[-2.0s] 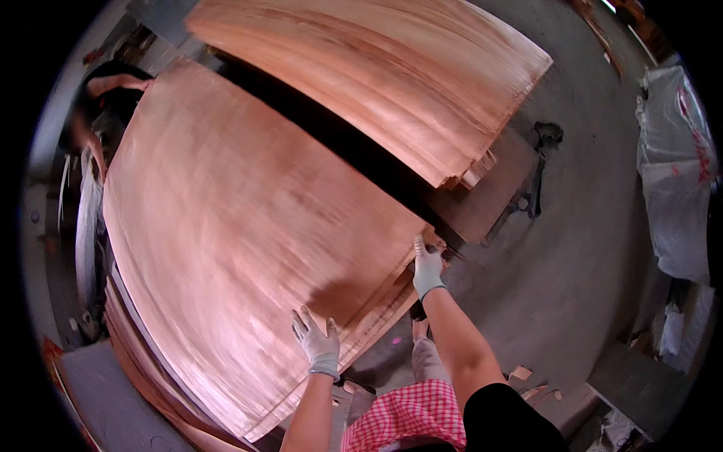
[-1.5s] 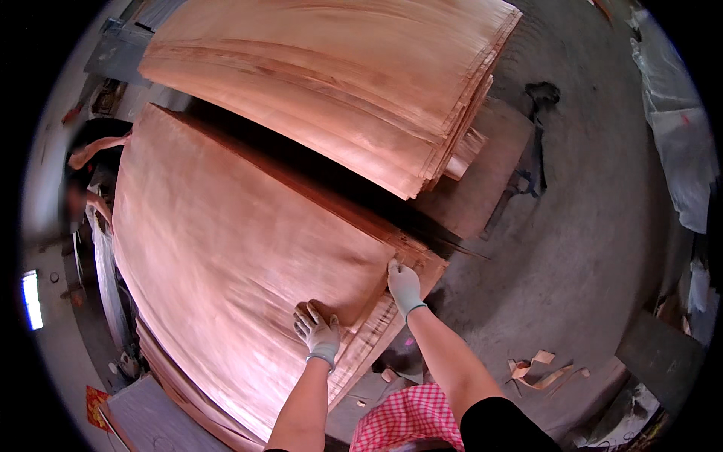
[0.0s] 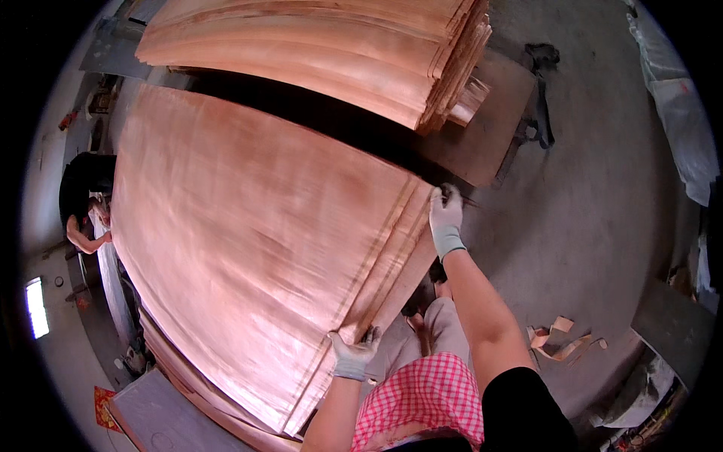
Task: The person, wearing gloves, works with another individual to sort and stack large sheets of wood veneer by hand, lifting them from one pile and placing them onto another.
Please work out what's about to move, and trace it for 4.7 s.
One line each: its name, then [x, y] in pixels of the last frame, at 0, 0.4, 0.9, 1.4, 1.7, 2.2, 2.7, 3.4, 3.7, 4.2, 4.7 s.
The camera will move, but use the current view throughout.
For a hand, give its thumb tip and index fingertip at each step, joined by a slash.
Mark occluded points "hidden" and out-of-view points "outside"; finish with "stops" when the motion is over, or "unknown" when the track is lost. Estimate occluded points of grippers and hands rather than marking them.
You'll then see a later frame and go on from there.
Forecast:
pale mottled wood veneer bundle: [249, 232] [246, 230] [243, 235] [194, 258] stops
left hand: [328, 333]/[365, 326] [341, 331]/[311, 314] [341, 351]/[316, 336] [431, 411]/[427, 407] [449, 398]/[444, 391] [435, 441]/[432, 436] [419, 437]/[419, 432] [439, 429]/[434, 422] [433, 426]/[427, 420] [436, 426]/[431, 420] [425, 416]/[423, 411]
right hand: [427, 192]/[437, 187] [372, 244]/[375, 219] [458, 326]/[458, 319] [488, 371]/[485, 362] [505, 409]/[504, 399] [479, 448]/[472, 439] [497, 438]/[492, 425] [498, 422]/[496, 409] [497, 422]/[495, 408] [502, 417]/[501, 403] [511, 401]/[511, 388]

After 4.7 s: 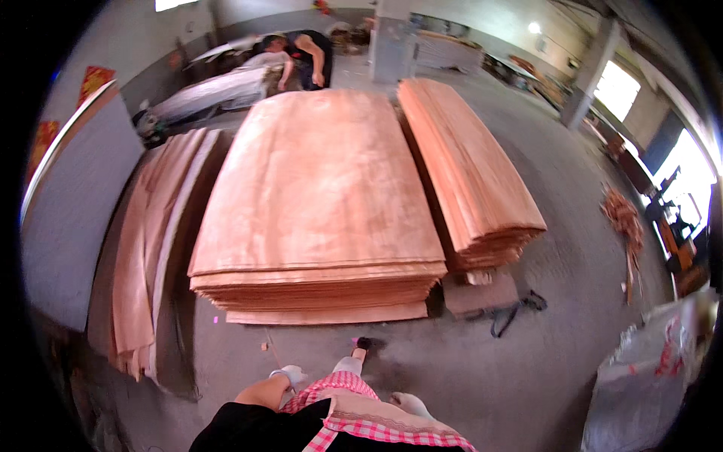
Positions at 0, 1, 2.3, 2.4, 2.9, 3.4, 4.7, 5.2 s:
orange wood veneer bundle: [469, 153] [469, 153] [469, 153] [469, 153] [469, 153] [469, 153] [490, 160] [495, 154]
left hand: [302, 381]/[301, 379] [346, 327]/[341, 332] [342, 318]/[338, 323] [340, 315]/[336, 319] [328, 310]/[324, 315] [337, 302]/[332, 306] [479, 228]/[465, 240] [488, 218]/[474, 236]
right hand: [390, 400]/[392, 398] [431, 310]/[429, 308] [407, 327]/[406, 326] [405, 325]/[403, 324] [403, 326]/[401, 326] [419, 318]/[417, 319] [538, 232]/[540, 239] [537, 226]/[540, 226]

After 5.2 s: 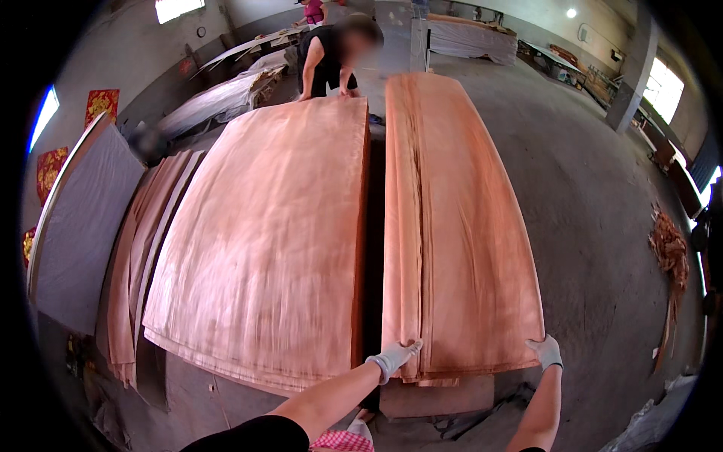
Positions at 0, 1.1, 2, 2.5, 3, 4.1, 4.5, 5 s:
orange wood veneer bundle: [458, 220] [450, 208] [451, 219] [459, 258] [453, 218] [200, 269] [203, 269] [194, 268]
left hand: [421, 340]/[402, 352] [417, 337]/[406, 349] [407, 349]/[399, 351] [405, 335]/[397, 343] [423, 326]/[411, 340] [176, 349]/[170, 347] [187, 359]/[177, 352] [181, 354]/[188, 351]
right hand: [524, 342]/[532, 337] [524, 341]/[535, 337] [523, 340]/[536, 336] [524, 339]/[537, 337] [518, 339]/[529, 334] [244, 374]/[258, 370] [241, 373]/[248, 357] [200, 367]/[203, 352]

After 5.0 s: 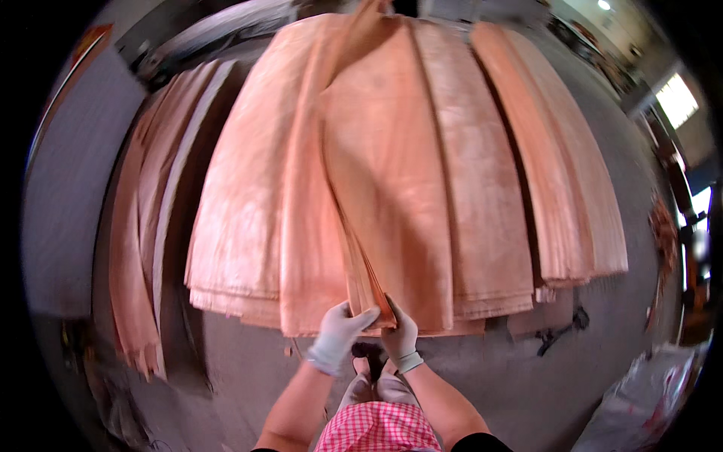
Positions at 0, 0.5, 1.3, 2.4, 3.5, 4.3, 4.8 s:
orange wood veneer bundle: [367, 169] [426, 174] [437, 197] [378, 187] [330, 166] [381, 174] [441, 185]
left hand: [366, 310]/[365, 303] [281, 307]/[264, 314] [284, 299]/[275, 294] [260, 289]/[258, 294] [273, 308]/[282, 311] [317, 324]/[319, 325] [395, 322]/[391, 344]
right hand: [389, 320]/[394, 296] [533, 308]/[532, 302] [511, 305]/[512, 309] [504, 314]/[505, 316] [263, 311]/[278, 315] [446, 336]/[448, 332] [517, 307]/[525, 306]

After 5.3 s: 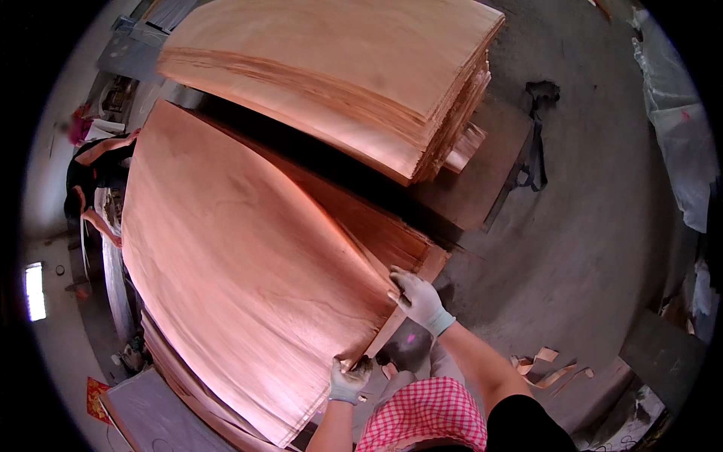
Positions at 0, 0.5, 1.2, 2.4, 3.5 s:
orange wood veneer bundle: [243, 260] [251, 257] [263, 258] [244, 272] [227, 254]
left hand: [332, 358]/[357, 355] [331, 359]/[350, 354] [331, 360]/[352, 353] [327, 353]/[342, 349] [346, 408]/[355, 403]
right hand: [398, 283]/[398, 270] [404, 271]/[408, 259] [413, 255]/[413, 254] [394, 277]/[403, 264] [389, 373]/[390, 361]

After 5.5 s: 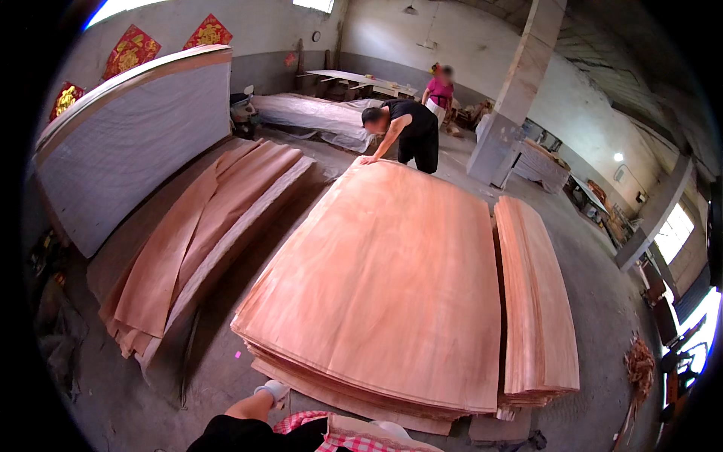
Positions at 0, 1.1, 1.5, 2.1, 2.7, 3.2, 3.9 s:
tan wood veneer bundle: [540, 294] [540, 294] [540, 294] [540, 294] [540, 294] [540, 294] [552, 317]
left hand: [288, 386]/[287, 394] [294, 395]/[287, 405] [295, 398]/[288, 405] [305, 396]/[298, 399] [415, 404]/[413, 403] [493, 381]/[487, 380] [525, 381]/[510, 383]

